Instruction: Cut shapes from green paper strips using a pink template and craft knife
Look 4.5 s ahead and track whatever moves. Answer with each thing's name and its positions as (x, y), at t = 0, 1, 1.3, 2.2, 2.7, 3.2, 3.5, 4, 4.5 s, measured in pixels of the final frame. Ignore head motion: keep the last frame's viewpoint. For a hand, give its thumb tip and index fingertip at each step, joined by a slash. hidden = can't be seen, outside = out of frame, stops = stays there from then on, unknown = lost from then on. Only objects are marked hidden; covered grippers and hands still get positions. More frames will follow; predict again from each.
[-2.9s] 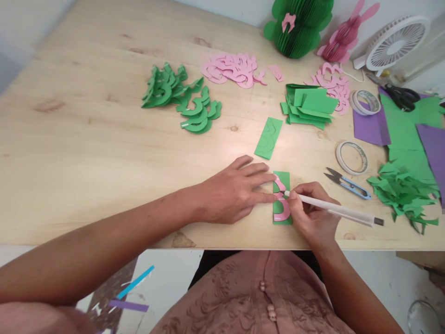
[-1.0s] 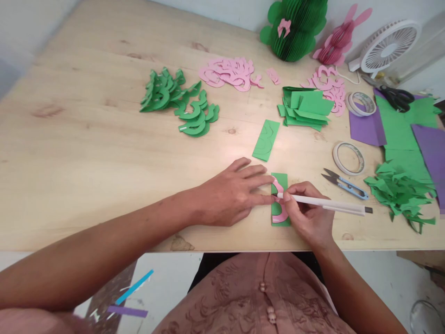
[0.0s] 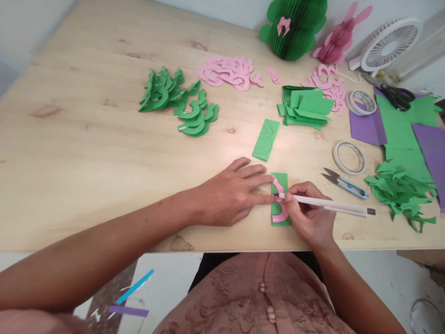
white pen-style craft knife: (325, 203) (329, 204) (329, 205) (327, 202) (326, 202) (329, 205) (330, 206) (337, 202) (338, 237)
right hand: (285, 195)/(286, 200) (288, 194)/(290, 200) (288, 194)/(291, 200) (286, 190)/(288, 194) (287, 189)/(288, 195) (288, 192)/(289, 197) (289, 193)/(290, 199) (295, 190)/(295, 195) (299, 209)/(293, 199)

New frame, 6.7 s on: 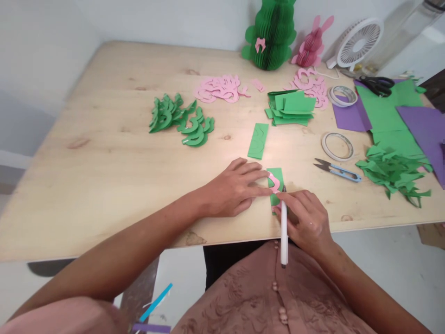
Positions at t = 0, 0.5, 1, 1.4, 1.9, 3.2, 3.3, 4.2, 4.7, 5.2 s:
white pen-style craft knife: (284, 227) (285, 227) (285, 227) (289, 228) (330, 209) (307, 231) (308, 231) (305, 234) (308, 231) (319, 209)
right hand: (279, 207)/(276, 197) (279, 206)/(277, 198) (280, 206)/(276, 198) (279, 207)/(275, 197) (296, 196)/(286, 192) (285, 207)/(275, 194) (285, 207)/(275, 195) (283, 208)/(275, 193) (286, 207)/(275, 196) (286, 199)/(285, 197)

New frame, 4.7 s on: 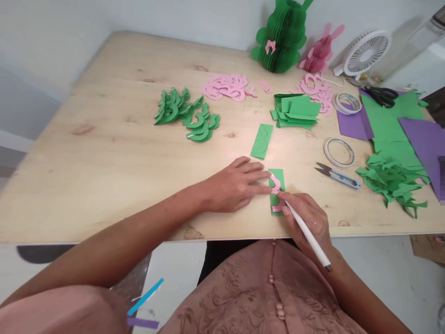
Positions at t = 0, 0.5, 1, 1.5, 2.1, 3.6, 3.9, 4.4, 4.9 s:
white pen-style craft knife: (306, 233) (318, 212) (313, 212) (311, 212) (311, 215) (316, 219) (317, 220) (319, 223) (320, 225)
right hand: (285, 208)/(276, 196) (285, 200)/(285, 198) (281, 201)/(280, 200) (281, 201)/(279, 200) (281, 202)/(279, 201) (286, 204)/(285, 204) (287, 204)/(285, 206) stops

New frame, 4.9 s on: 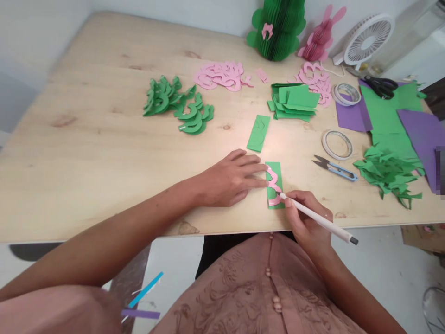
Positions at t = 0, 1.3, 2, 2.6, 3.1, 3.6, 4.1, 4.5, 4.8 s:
white pen-style craft knife: (317, 218) (320, 222) (320, 231) (317, 207) (310, 208) stops
right hand: (287, 200)/(284, 202) (288, 205)/(287, 206) (290, 209)/(283, 202) (284, 196)/(281, 193) (279, 196)/(277, 195) stops

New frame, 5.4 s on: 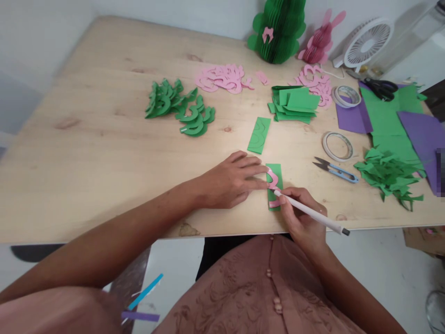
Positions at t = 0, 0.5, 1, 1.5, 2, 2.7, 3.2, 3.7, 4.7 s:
white pen-style craft knife: (311, 212) (311, 213) (312, 215) (310, 214) (312, 215) (314, 218) (316, 221) (317, 222) (320, 225)
right hand: (281, 198)/(280, 197) (282, 198)/(282, 197) (283, 199)/(283, 197) (282, 200)/(280, 196) (284, 200)/(282, 197) (285, 201)/(284, 200) (287, 203)/(286, 202) (289, 205)/(287, 203) (289, 206)/(290, 208)

